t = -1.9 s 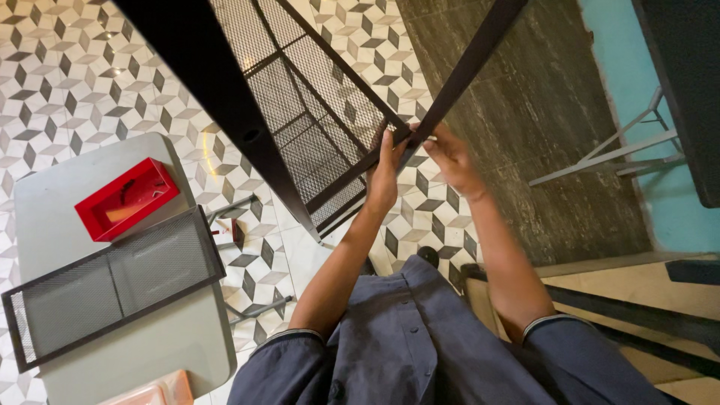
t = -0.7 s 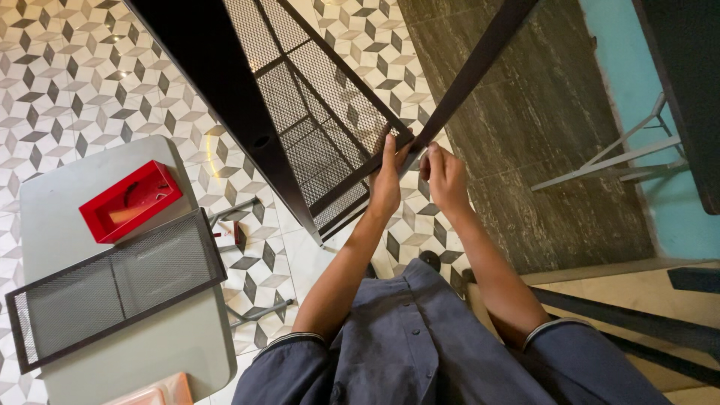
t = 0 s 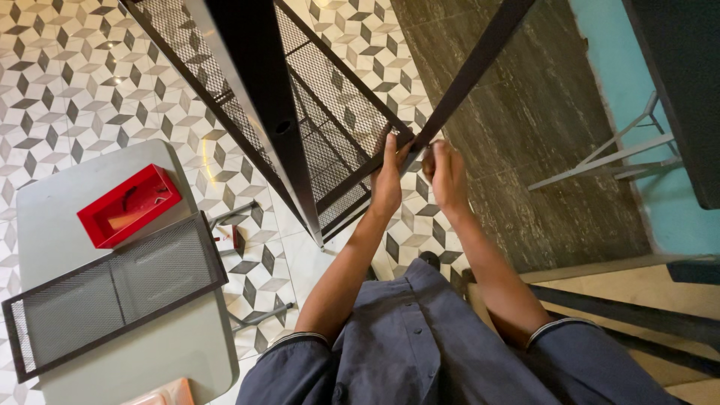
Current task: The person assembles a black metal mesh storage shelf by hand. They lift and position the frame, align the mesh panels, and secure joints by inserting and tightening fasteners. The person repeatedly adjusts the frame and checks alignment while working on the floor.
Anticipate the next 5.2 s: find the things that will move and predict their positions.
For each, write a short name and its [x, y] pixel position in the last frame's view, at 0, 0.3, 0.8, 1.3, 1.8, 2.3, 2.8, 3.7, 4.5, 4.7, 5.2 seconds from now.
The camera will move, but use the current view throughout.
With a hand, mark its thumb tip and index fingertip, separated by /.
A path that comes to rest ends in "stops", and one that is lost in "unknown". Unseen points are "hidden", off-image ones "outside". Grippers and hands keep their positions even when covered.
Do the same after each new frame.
black metal shelf frame: [332, 146] [334, 146] [336, 145] [330, 145] [337, 147] [347, 151] stops
left hand: [391, 139]/[403, 134] [391, 138]/[406, 135] [391, 135]/[405, 133] [390, 130]/[404, 126] [396, 132]/[409, 127] [401, 133]/[413, 128] [402, 137]/[417, 131] [404, 138]/[420, 132] stops
right hand: [438, 144]/[428, 159] [437, 143]/[426, 161] [428, 145]/[427, 150] [426, 146]/[429, 147] [425, 144]/[426, 146] [428, 144]/[428, 144] [427, 144]/[426, 144] [429, 145]/[426, 152] [438, 139]/[429, 165] [436, 147]/[425, 149] [438, 144]/[428, 156]

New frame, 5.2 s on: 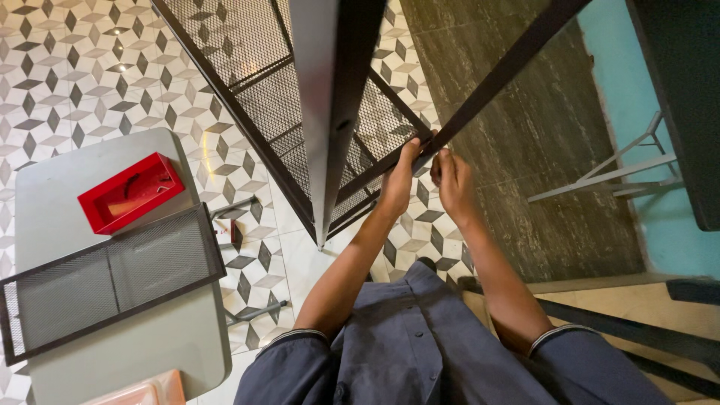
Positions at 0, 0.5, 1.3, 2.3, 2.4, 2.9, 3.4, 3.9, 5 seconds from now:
black metal shelf frame: [351, 151] [344, 149] [343, 148] [343, 148] [341, 146] [342, 146] [343, 144] [344, 143] [378, 153]
black mesh shelf panel: [283, 62] [280, 65] [284, 69] [286, 73] [285, 71] [287, 70] [287, 72] [291, 68] [416, 119]
left hand: [413, 142]/[428, 141] [412, 142]/[427, 138] [412, 142]/[424, 143] [410, 142]/[425, 141] [411, 142]/[425, 140] [412, 141]/[425, 138] [412, 140]/[424, 139] [416, 147]/[422, 146] [406, 235]/[389, 225]
right hand: [446, 150]/[435, 162] [442, 151]/[430, 144] [441, 154]/[435, 164] [438, 151]/[435, 147] [438, 150]/[434, 153] [443, 158]/[442, 160] [439, 150]/[436, 152] [448, 159]/[439, 171] [433, 208]/[429, 206]

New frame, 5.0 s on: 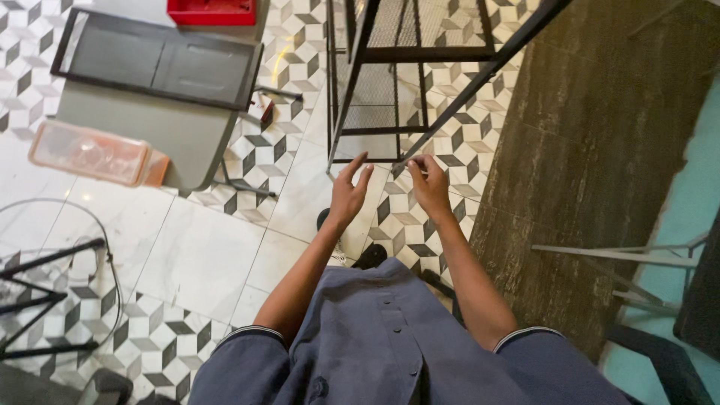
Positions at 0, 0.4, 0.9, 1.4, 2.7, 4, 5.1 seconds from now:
small dark bolt: hidden hidden hidden hidden [277, 79] [286, 77] [334, 115]
left hand: [370, 168]/[365, 153] [331, 179]/[316, 157] [285, 162]/[268, 140] [260, 127]/[244, 101] [262, 108]/[247, 81] [272, 101]/[259, 74] [316, 97]/[322, 70]
right hand: [410, 163]/[409, 162] [358, 168]/[358, 162] [311, 151]/[313, 144] [282, 126]/[287, 111] [280, 88]/[283, 81] [288, 82]/[292, 81] [328, 114]/[332, 115]

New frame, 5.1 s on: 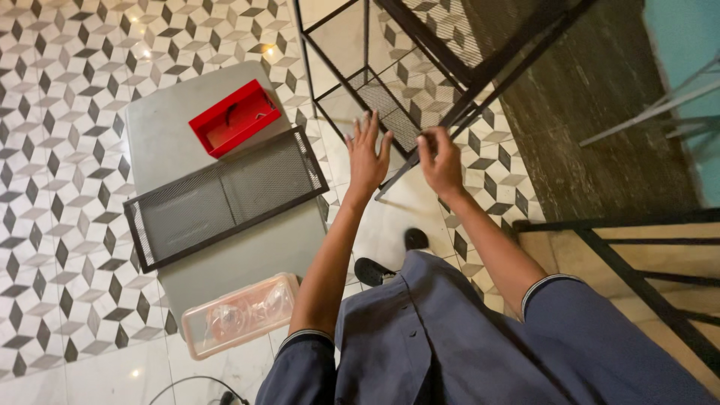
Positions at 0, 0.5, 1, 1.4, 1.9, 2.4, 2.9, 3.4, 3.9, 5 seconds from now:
black metal shelf frame: [416, 73] [416, 73] [466, 65] [470, 46] [441, 27] [431, 25] [427, 29] [429, 30] [427, 33] [425, 35]
black mesh shelf panel: [472, 23] [472, 23] [538, 14] outside outside outside outside outside outside outside
small dark bolt: [423, 134] [485, 125] [502, 128] [505, 123] [486, 102] [485, 92] stops
left hand: [390, 133]/[375, 109] [442, 96]/[427, 79] [456, 87]/[449, 80] [462, 87]/[456, 88] [461, 67]/[464, 82] [457, 59]/[459, 82] [460, 65]/[461, 82] [462, 68]/[464, 85] [462, 69]/[460, 88] [466, 73]/[465, 89]
right hand: [420, 137]/[420, 135] [484, 128]/[484, 127] [499, 132]/[500, 128] [503, 131]/[500, 123] [487, 106]/[487, 100] [483, 99]/[483, 94] [482, 97]/[481, 92] [484, 94]/[484, 89] [483, 94]/[486, 87] [484, 95]/[481, 96]

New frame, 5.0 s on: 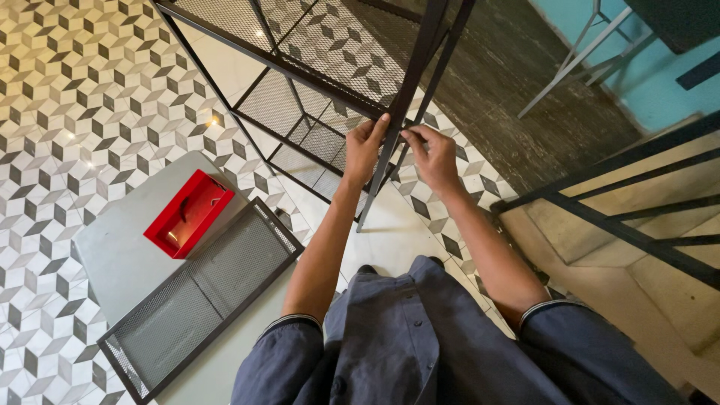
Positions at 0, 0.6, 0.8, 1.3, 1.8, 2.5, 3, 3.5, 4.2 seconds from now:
black metal shelf frame: [328, 97] [328, 97] [327, 100] [331, 102] [328, 114] [334, 110] [337, 107] [331, 108] [314, 116]
black mesh shelf panel: [306, 28] [305, 29] [305, 31] [303, 31] [280, 77] [287, 80] [292, 77] [283, 71] [280, 58]
small dark bolt: [404, 129] [404, 126] [404, 130] [412, 125] [408, 134] [406, 136] [412, 135] [399, 145] [375, 153]
left hand: [385, 116]/[391, 128] [384, 117]/[391, 128] [384, 116]/[390, 129] [384, 119]/[390, 130] [374, 127]/[374, 129] [376, 113]/[360, 123] [385, 103]/[364, 120] [371, 114]/[373, 119] [342, 115]/[350, 120]
right hand: [403, 133]/[403, 133] [404, 129]/[404, 131] [401, 132]/[403, 135] [410, 127]/[403, 135] [410, 137]/[402, 141] [407, 140]/[399, 140] [413, 139]/[408, 141] [401, 148]/[396, 148] [374, 156]/[372, 158]

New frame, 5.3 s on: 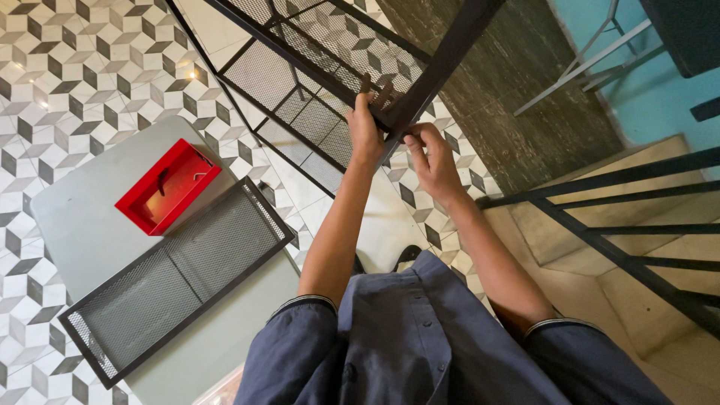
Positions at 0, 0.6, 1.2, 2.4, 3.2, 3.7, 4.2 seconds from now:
black mesh shelf panel: [309, 28] [316, 37] [321, 40] [312, 42] [320, 40] [327, 37] [322, 34]

